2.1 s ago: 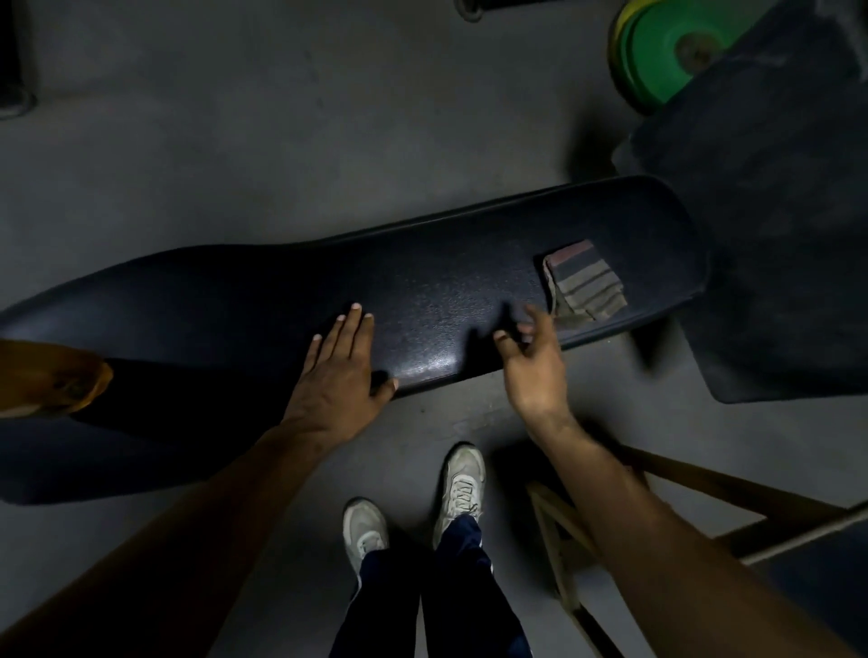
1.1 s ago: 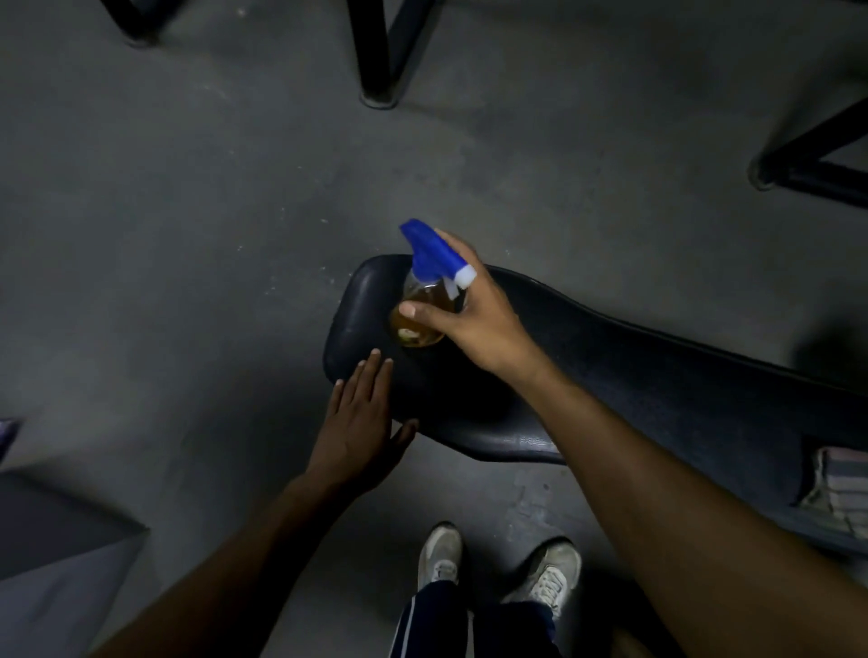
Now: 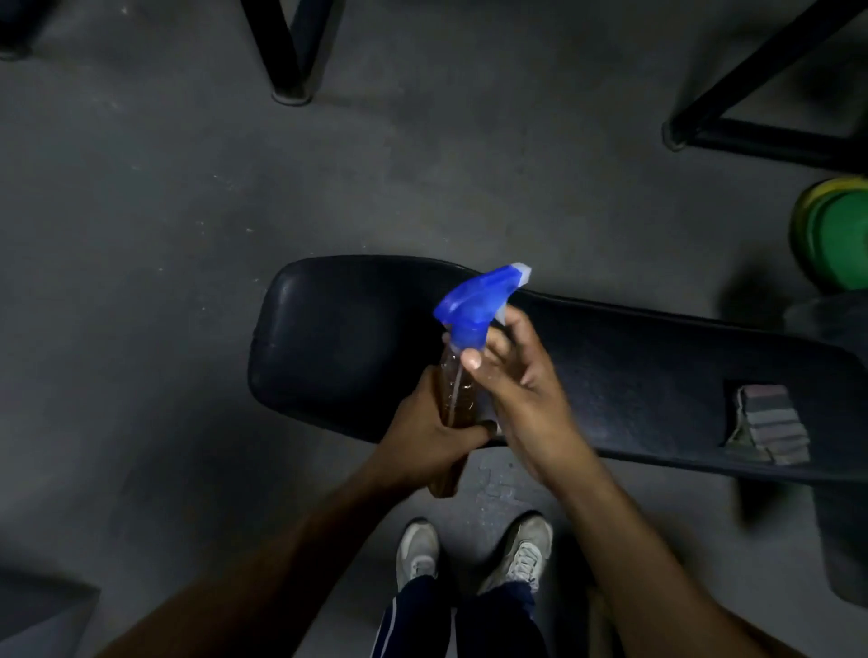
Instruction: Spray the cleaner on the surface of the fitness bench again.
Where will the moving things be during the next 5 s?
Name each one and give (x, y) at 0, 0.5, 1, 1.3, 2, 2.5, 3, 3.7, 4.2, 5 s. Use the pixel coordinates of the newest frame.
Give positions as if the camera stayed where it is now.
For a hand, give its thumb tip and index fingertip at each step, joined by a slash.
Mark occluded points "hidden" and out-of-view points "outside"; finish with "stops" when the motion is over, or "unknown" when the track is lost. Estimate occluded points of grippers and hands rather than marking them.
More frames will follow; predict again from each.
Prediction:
spray bottle of amber cleaner with blue trigger: (461, 373) (540, 441) (590, 548) (576, 539) (538, 490) (465, 488) (411, 437) (448, 500) (621, 469) (803, 395)
left hand: (492, 426)/(469, 380) (545, 506)/(510, 431) (432, 459)/(409, 400) (438, 459)/(410, 403) (402, 449)/(367, 390) (365, 446)/(317, 393) (352, 452)/(308, 395) (357, 449)/(314, 390) (495, 427)/(468, 360) (653, 441)/(637, 370)
right hand: (460, 362)/(471, 308) (543, 395)/(560, 375) (572, 513)/(571, 497) (556, 509)/(559, 490) (514, 447)/(519, 431) (420, 458)/(429, 439) (351, 405)/(363, 390) (397, 475)/(404, 452) (601, 432)/(614, 411) (805, 397)/(843, 359)

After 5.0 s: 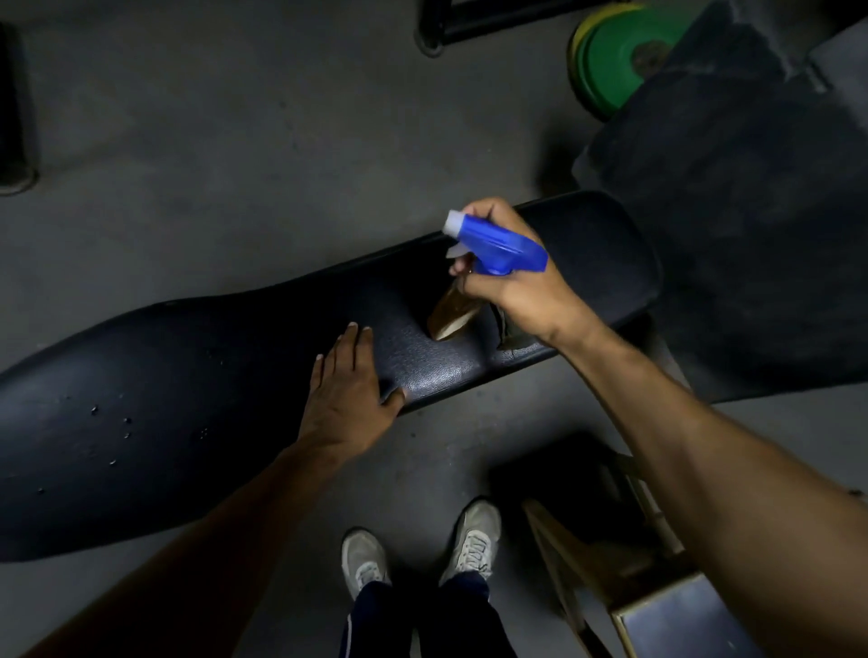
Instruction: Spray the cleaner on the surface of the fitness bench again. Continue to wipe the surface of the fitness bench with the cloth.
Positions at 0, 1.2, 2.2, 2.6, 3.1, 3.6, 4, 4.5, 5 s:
spray bottle of amber cleaner with blue trigger: (475, 282) (477, 270) (501, 279) stops
folded striped cloth: (517, 330) (517, 330) (511, 363) (373, 404) (340, 386) (267, 431) (239, 396) (262, 353) (246, 342)
left hand: (403, 387)/(361, 325) (400, 395)/(357, 336) (397, 412)/(356, 355) (327, 436)/(283, 378) (244, 462)/(189, 413) (198, 463)/(140, 420) (153, 477)/(99, 440) stops
right hand: (465, 286)/(463, 236) (440, 285)/(476, 218) (512, 382)/(527, 345) (391, 419)/(385, 372) (325, 426)/(329, 376) (248, 480)/(239, 422) (216, 431)/(216, 381) (244, 376)/(253, 334) (234, 367)/(232, 325)

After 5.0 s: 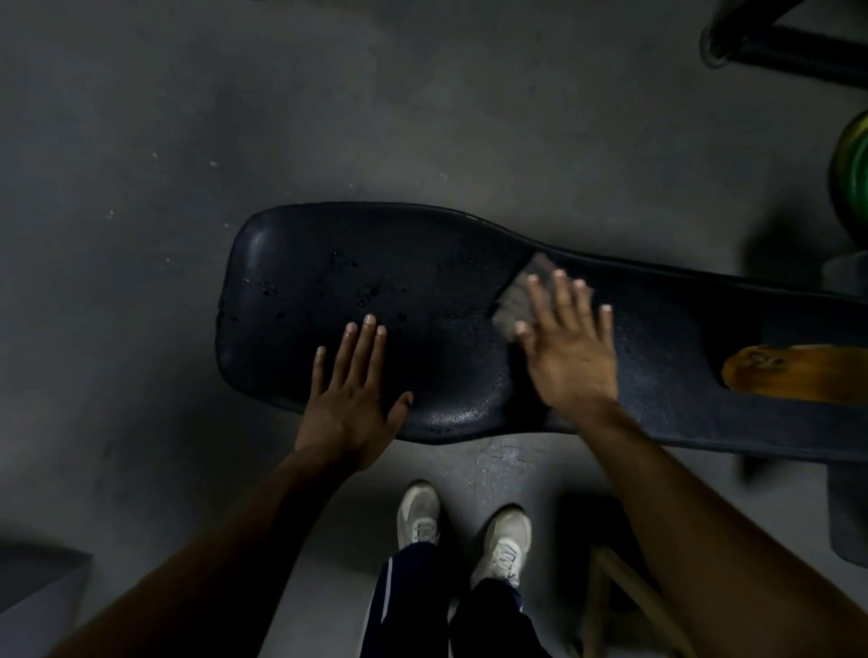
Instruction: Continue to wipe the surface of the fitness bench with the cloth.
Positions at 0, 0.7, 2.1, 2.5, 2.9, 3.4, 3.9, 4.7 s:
folded striped cloth: (540, 300) (482, 310) (443, 386) (317, 369) (371, 265) (376, 248) (252, 277) (321, 313)
left hand: (407, 392)/(374, 329) (409, 392)/(375, 330) (288, 380)/(266, 322) (265, 388)/(235, 328) (268, 384)/(230, 327) (262, 383)/(227, 326) (252, 383)/(226, 324) (252, 397)/(219, 332)
right hand: (527, 321)/(538, 277) (476, 350)/(471, 298) (433, 406)/(459, 364) (309, 409)/(317, 353) (359, 284)/(384, 243) (376, 266)/(388, 222) (272, 311)/(258, 265) (326, 342)/(329, 291)

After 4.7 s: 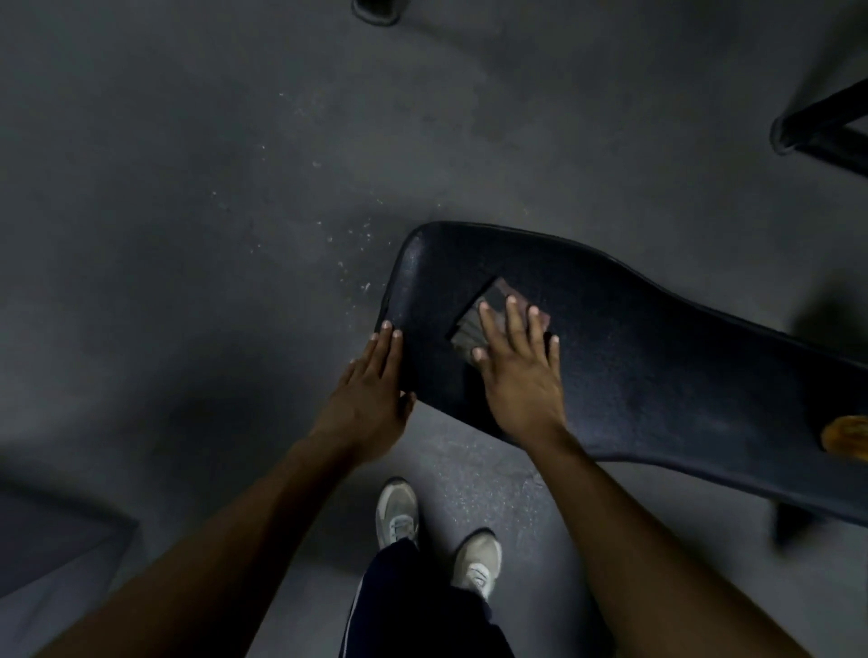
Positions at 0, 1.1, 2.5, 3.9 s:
folded striped cloth: (496, 323) (440, 373) (543, 432) outside
left hand: (413, 389)/(393, 326) (372, 401)/(391, 332) (456, 391)/(475, 327) outside
right hand: (482, 349)/(490, 304) (418, 406)/(421, 353) (516, 477)/(540, 413) outside

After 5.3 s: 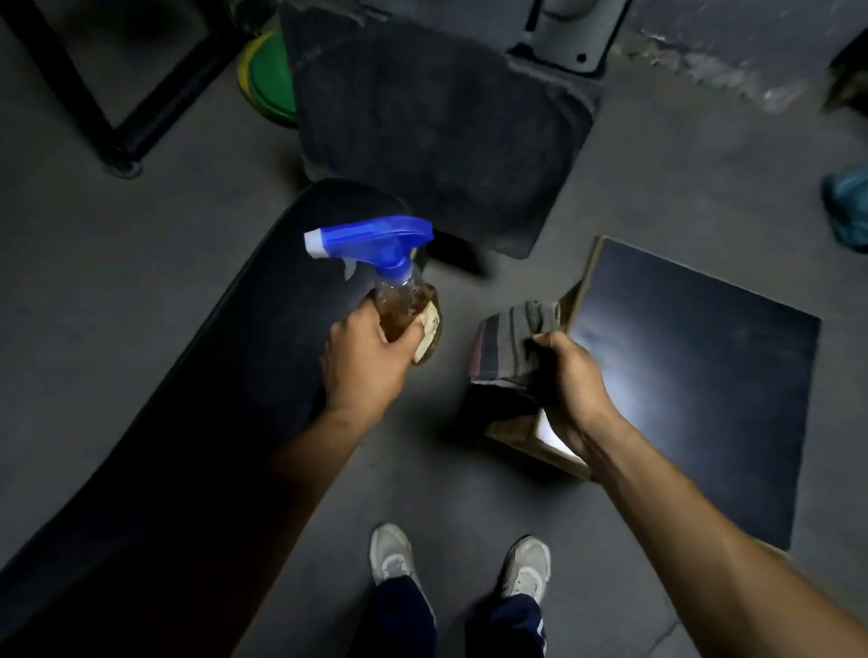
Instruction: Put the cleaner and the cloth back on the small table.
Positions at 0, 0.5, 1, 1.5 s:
spray bottle of amber cleaner with blue trigger: (400, 298) (607, 298) (627, 318) (628, 308)
folded striped cloth: (515, 347) (739, 405) (737, 410) (730, 410)
left hand: (427, 317)/(402, 315) (685, 331)/(646, 314) (713, 356)/(675, 331) (704, 370)/(669, 326)
right hand: (535, 343)/(514, 334) (775, 419)/(768, 400) (774, 428)/(750, 415) (767, 430)/(757, 413)

